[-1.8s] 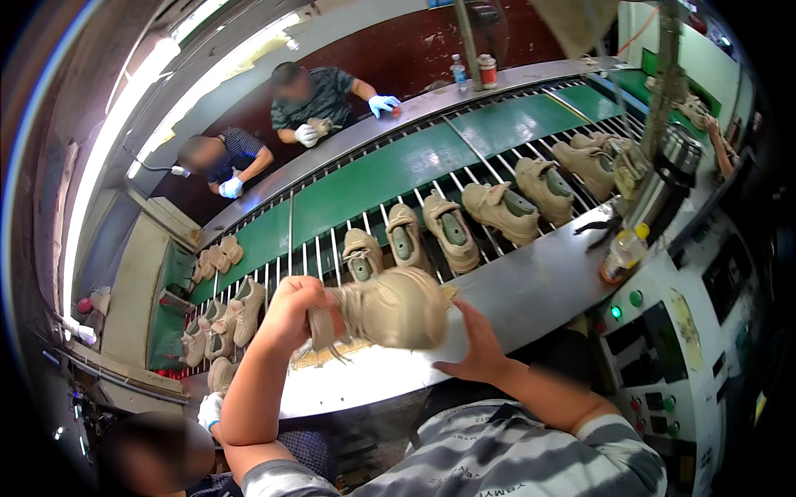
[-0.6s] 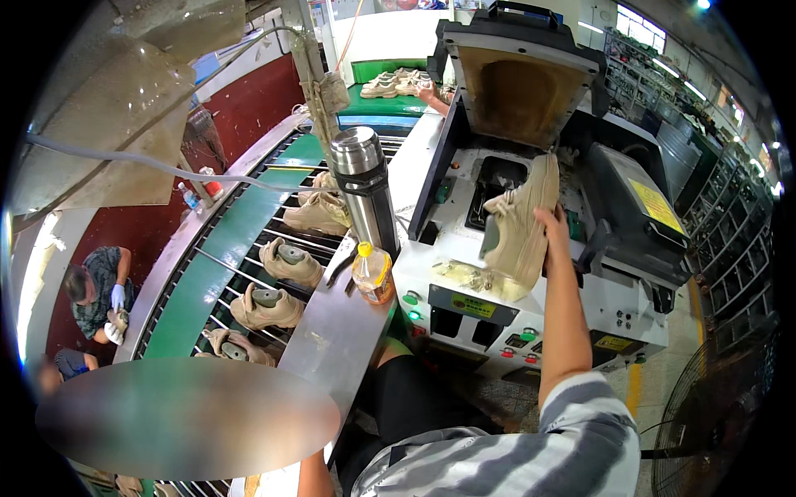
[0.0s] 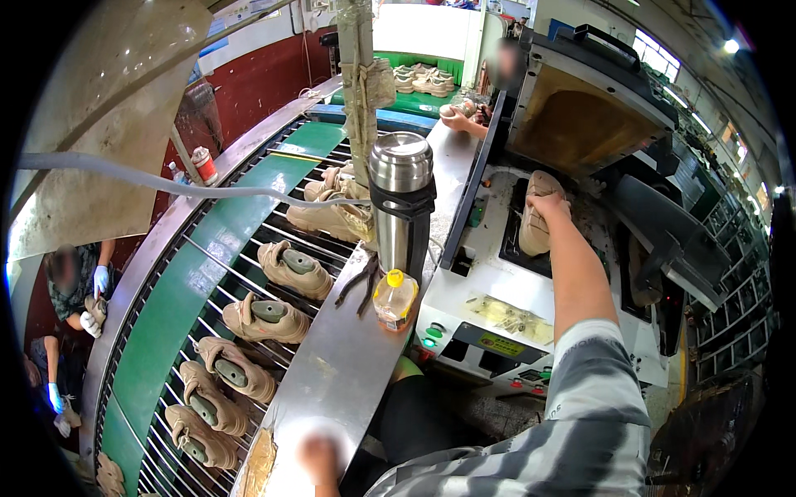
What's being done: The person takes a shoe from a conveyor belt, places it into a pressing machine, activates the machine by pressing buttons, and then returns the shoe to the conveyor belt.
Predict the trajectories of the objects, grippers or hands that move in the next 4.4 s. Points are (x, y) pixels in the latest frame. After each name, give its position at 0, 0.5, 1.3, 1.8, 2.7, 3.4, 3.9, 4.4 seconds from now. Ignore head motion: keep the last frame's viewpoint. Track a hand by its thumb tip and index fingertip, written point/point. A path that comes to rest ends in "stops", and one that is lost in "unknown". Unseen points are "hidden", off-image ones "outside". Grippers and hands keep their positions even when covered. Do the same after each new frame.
beige sneaker: (642, 273) (642, 273) (652, 256) (627, 309) (347, 415) outside outside (188, 443)
left hand: (318, 437)/(319, 439) (387, 387)/(379, 375) (313, 449)/(316, 446) (389, 453)/(385, 431) (343, 426)/(313, 424) outside outside (212, 466)/(192, 472)
right hand: (532, 201)/(560, 194) (553, 269)/(561, 250) (642, 270)/(663, 265) (612, 329)/(612, 321) (387, 405)/(389, 382) outside (367, 423)/(366, 422) (335, 411)/(334, 411)

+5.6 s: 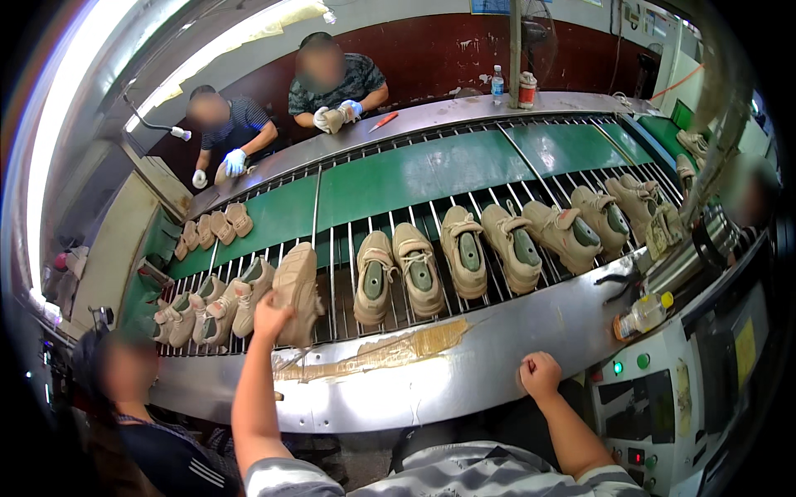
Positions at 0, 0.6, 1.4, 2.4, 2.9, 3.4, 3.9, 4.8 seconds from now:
beige sneaker: (295, 294) (586, 424) (654, 466) (650, 475) outside hidden hidden hidden
left hand: (292, 315)/(277, 293) (513, 417)/(541, 413) (621, 429)/(621, 426) (633, 449)/(638, 433) (575, 433)/(573, 433) (569, 444)/(567, 441) (574, 442)/(573, 438) (589, 476)/(587, 473)
right hand: (529, 365)/(530, 364) (564, 411)/(548, 379) (635, 450)/(621, 427) (623, 470)/(618, 451) outside/(660, 494) unknown

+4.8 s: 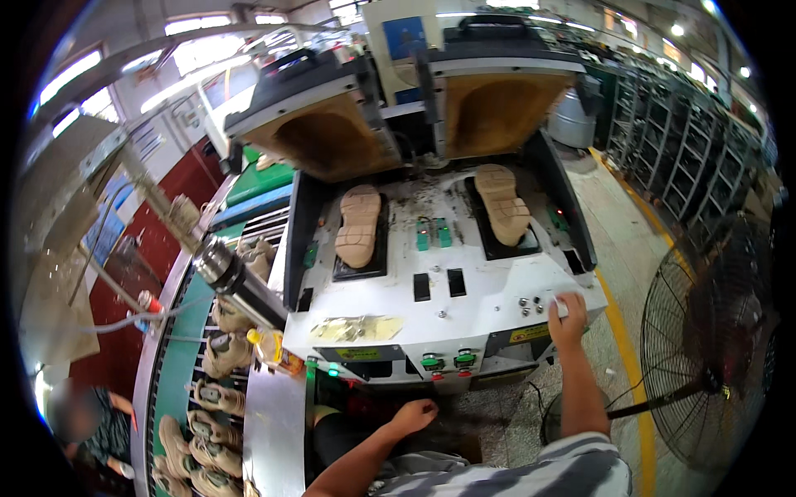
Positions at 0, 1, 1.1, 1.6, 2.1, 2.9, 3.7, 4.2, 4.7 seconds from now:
beige sneaker: (358, 225) (363, 222) (367, 218) (389, 210) (259, 438) outside (224, 493) stops
beige sneaker: (175, 445) (175, 445) (175, 445) (175, 445) (175, 445) (175, 445) (175, 445) (175, 431) (176, 424)
left hand: (434, 412)/(434, 411) (284, 490)/(287, 489) outside (292, 487)/(295, 487) (266, 489)/(261, 475) outside (218, 494)/outside (181, 407)/(164, 406) (181, 404)/(169, 399)
right hand: (551, 303)/(556, 296) (357, 229)/(374, 200) (351, 217)/(377, 190) (372, 236)/(399, 216) (284, 457)/(272, 447) (275, 390)/(270, 406) (276, 399)/(272, 414) (281, 404)/(279, 421) (281, 405)/(279, 423)

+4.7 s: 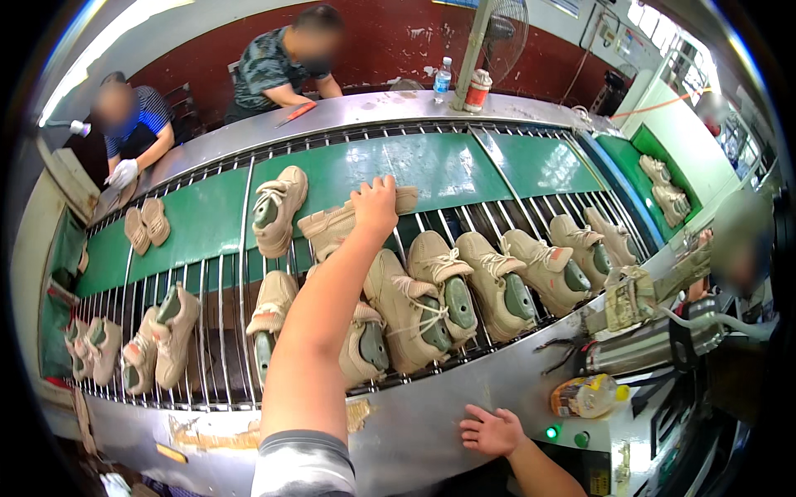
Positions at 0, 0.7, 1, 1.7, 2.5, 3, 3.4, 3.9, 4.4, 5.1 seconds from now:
beige sneaker: hidden hidden hidden (672, 488) (672, 488) (672, 488) (672, 488) (672, 488) (674, 486) outside
beige sneaker: (351, 220) (469, 458) outside outside outside (633, 462) (681, 395) (674, 398) (671, 395) hidden
left hand: (386, 211)/(383, 187) (444, 429)/(457, 415) (482, 486)/(490, 461) outside outside/(538, 495) (459, 424)/(458, 424) (459, 436)/(457, 437) (494, 447)/(495, 434) (524, 459)/(528, 447) (461, 486)/(468, 475)
right hand: (501, 411)/(468, 410) (509, 468)/(468, 461) outside outside outside (650, 489)/(658, 467) (699, 398)/(708, 395) (672, 435)/(681, 428) (674, 488)/(687, 488) outside

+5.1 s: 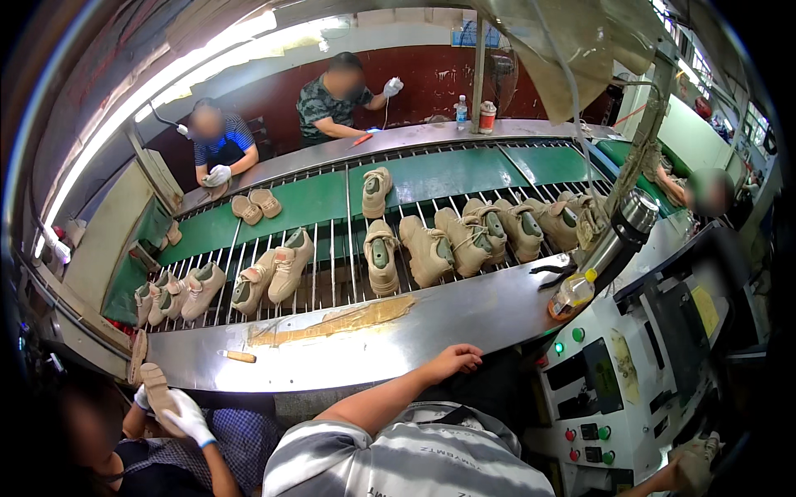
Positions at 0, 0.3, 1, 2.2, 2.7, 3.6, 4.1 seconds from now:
beige sneaker: (696, 462) (660, 415) (334, 340) (396, 252) stops
beige sneaker: (376, 191) (376, 191) (376, 191) (378, 180) (379, 188) (499, 360) (528, 386)
left hand: (477, 358)/(483, 354) (504, 393)/(520, 370) (322, 360)/(306, 348) (386, 200)/(365, 193) (370, 187)/(369, 193) (452, 375)/(445, 339) (483, 367)/(486, 364)
right hand: (693, 448)/(699, 454) (633, 440)/(643, 423) (482, 359)/(487, 337) (490, 319)/(490, 317) (490, 318)/(491, 316) (521, 364)/(492, 349) (546, 396)/(521, 378)

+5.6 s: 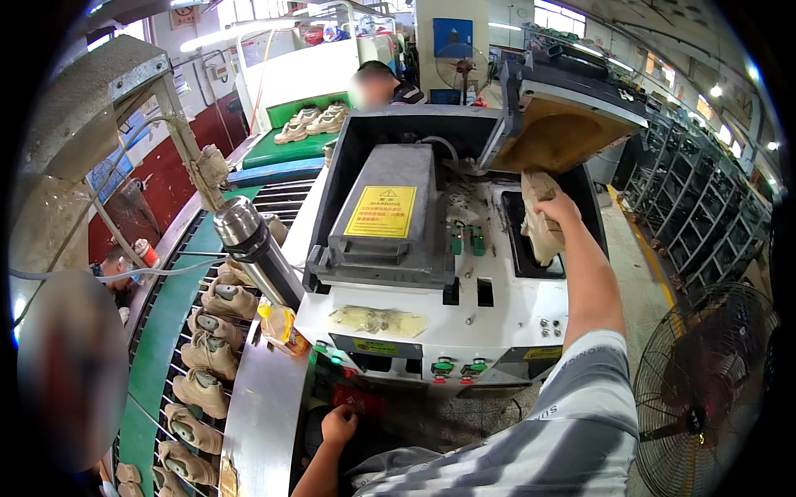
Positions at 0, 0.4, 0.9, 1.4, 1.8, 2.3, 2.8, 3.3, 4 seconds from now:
left hand: (354, 417)/(351, 413) (391, 411)/(390, 407) (461, 385)/(463, 388) (479, 372)/(481, 373) (431, 386)/(441, 391) (346, 401)/(354, 399) (355, 402)/(362, 397) (363, 402)/(370, 398) (352, 401)/(359, 398)
right hand: (536, 213)/(554, 189) (557, 268)/(566, 257) (574, 365)/(567, 372) (593, 357)/(585, 364) (395, 376)/(396, 376) (308, 403)/(313, 402) (321, 406)/(325, 404) (325, 392)/(329, 394) (321, 404)/(324, 402)

